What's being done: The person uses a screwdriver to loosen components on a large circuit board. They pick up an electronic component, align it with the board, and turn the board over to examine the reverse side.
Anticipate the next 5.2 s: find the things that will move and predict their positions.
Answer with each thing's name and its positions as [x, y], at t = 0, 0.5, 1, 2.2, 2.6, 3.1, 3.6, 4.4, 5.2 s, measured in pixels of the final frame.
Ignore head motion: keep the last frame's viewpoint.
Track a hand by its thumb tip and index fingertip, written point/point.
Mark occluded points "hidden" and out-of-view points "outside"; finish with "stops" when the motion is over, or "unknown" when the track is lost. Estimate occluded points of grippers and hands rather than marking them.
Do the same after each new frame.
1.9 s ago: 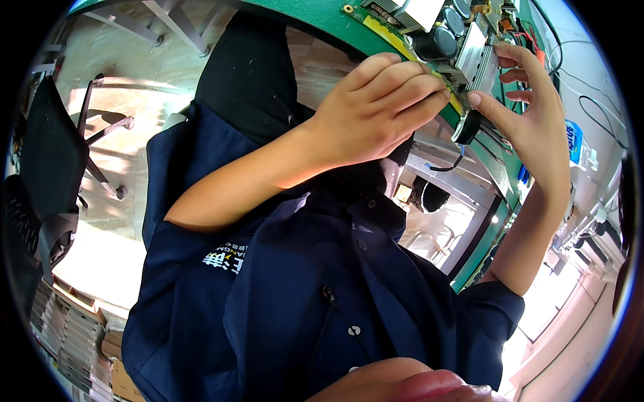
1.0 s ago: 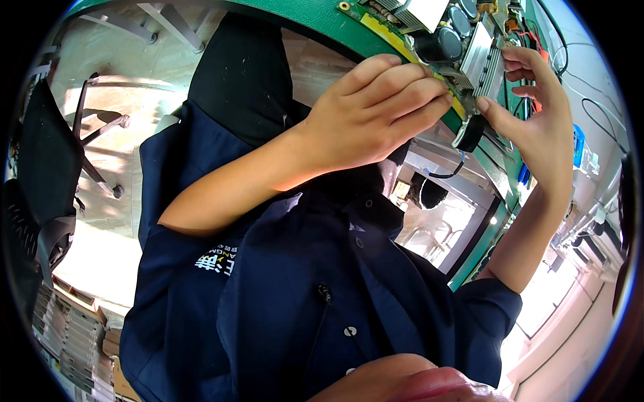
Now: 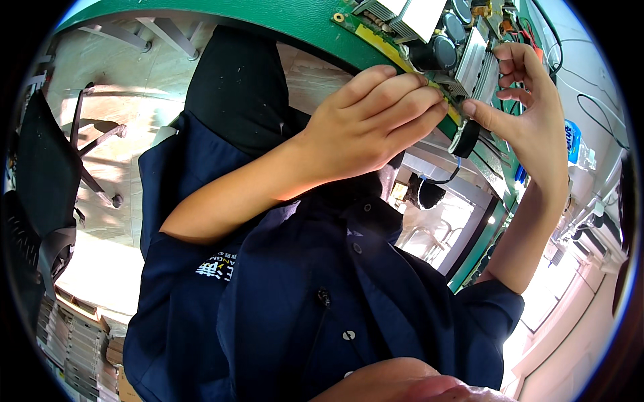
orange-handled screwdriver: hidden hidden [490, 117] [486, 76] [493, 87] [495, 91] [487, 92] [501, 102] [500, 97]
left hand: [411, 123]/[441, 106] [409, 125]/[439, 108] [403, 138]/[439, 106] outside outside outside outside outside outside
right hand: [467, 108]/[496, 56] [486, 112]/[503, 57] [501, 136]/[505, 127] [502, 105]/[503, 89] [514, 109]/[516, 91] [516, 109]/[524, 98] [509, 106]/[516, 102] [513, 111]/[519, 104] [507, 103]/[509, 91]

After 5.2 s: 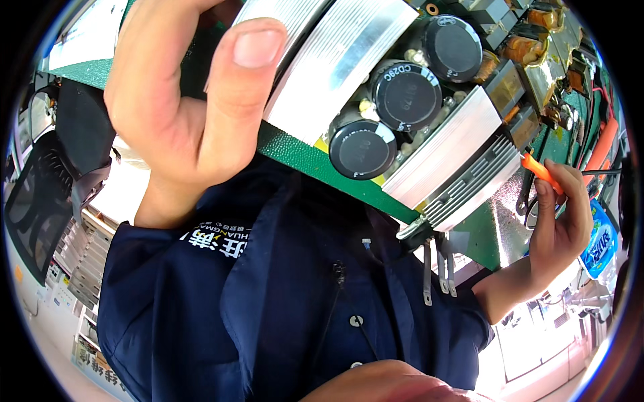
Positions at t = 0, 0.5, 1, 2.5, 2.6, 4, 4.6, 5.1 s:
orange-handled screwdriver: [534, 167] [541, 172] [541, 186] [540, 188] [539, 190] [537, 182] [538, 186] [530, 185]
left hand: [232, 39]/outside [204, 45]/outside [198, 44]/outside [174, 70]/outside [185, 64]/outside [194, 66]/outside stops
right hand: [539, 178]/[548, 165] [539, 178]/[548, 165] [548, 196]/[560, 183] [546, 208]/[557, 192] [543, 202]/[557, 190] [528, 184]/[541, 170] [531, 187]/[549, 177] [526, 188]/[547, 184]

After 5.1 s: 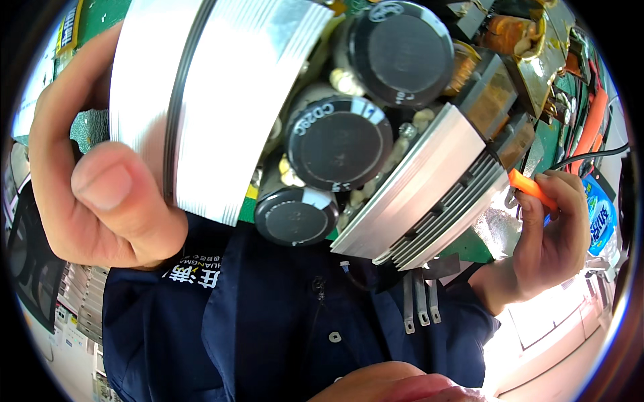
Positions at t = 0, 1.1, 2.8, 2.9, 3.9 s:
orange-handled screwdriver: [521, 182] [511, 179] [504, 157] [504, 156] [513, 172]
left hand: [92, 172]/[98, 40] [103, 178]/[98, 43] [365, 265]/[438, 90] [365, 265]/[437, 90] [366, 253]/[432, 84]
right hand: [517, 186]/[540, 180] [510, 183]/[534, 177] [504, 164]/[521, 155] [504, 163]/[520, 155] [500, 169]/[516, 163]

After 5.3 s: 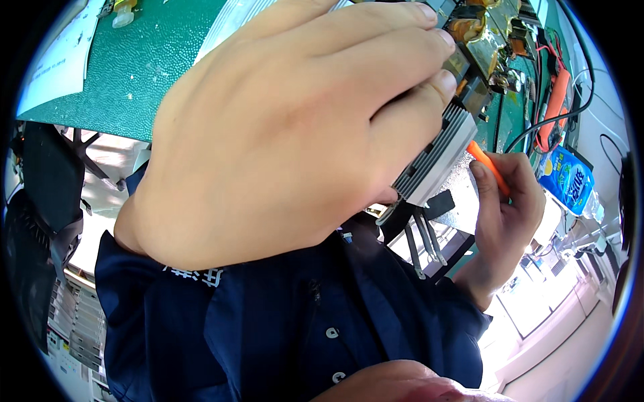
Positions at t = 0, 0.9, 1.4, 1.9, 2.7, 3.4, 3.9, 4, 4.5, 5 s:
orange-handled screwdriver: [480, 157] [484, 154] [473, 148] [497, 154] [491, 154] stops
right hand: [475, 161]/[484, 165] [479, 160]/[495, 165] [468, 151]/[478, 153] [492, 159]/[500, 156] [421, 171]/[466, 103] [413, 151]/[461, 98] [457, 219]/[466, 198] [431, 222]/[446, 201] [419, 222]/[435, 207] [416, 223]/[429, 213]

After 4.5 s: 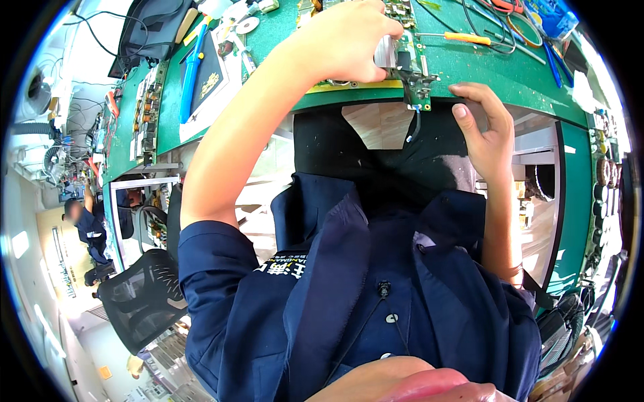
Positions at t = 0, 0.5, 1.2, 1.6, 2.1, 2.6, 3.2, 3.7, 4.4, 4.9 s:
large green circuit board with heatsinks: [387, 20] [387, 20] [387, 20] [387, 20] [387, 20] [387, 20] [387, 20] [360, 13] outside [362, 10]
left hand: [380, 72]/[382, 38] [378, 71]/[393, 39] [368, 72]/[389, 42] [358, 73]/[398, 30] [356, 70]/[389, 29] [350, 71]/[380, 29] [341, 104]/[322, 30] [350, 100]/[306, 45] [425, 51]/[412, 27] [353, 46]/[383, 39]
right hand: [453, 104]/[457, 90] [452, 106]/[456, 95] [450, 118]/[458, 109] [459, 122]/[461, 112] [464, 126]/[463, 116] [468, 131]/[462, 117] [432, 135]/[442, 112] [441, 94]/[434, 89] outside [438, 57]/[450, 50]

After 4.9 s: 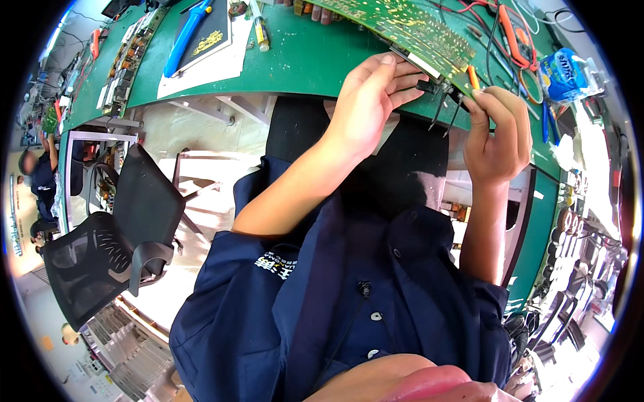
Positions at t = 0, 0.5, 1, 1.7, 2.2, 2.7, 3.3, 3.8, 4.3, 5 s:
large green circuit board with heatsinks: [387, 18] [388, 50] [382, 58] [384, 56] [385, 58] [387, 56] [385, 57] [392, 53] [392, 33] [386, 13]
orange-handled screwdriver: [473, 78] [473, 78] [473, 78] [473, 78] [473, 78] [473, 78] [473, 78] [473, 78] [473, 78] [492, 90]
left hand: [388, 53]/[413, 55] [391, 81]/[401, 74] [392, 89]/[403, 82] [388, 93]/[397, 78] [389, 91]/[398, 76] [391, 94]/[398, 72] [392, 92]/[400, 77] [389, 87]/[391, 74] [413, 98]/[413, 88] [448, 111]/[443, 104]
right hand: [463, 93]/[479, 92] [414, 125]/[435, 114] [414, 139]/[438, 123] [422, 140]/[442, 128] [422, 141]/[440, 128] [425, 142]/[444, 126] [425, 142]/[444, 129] [440, 135]/[459, 121] [461, 109]/[481, 98] [501, 107]/[503, 100]

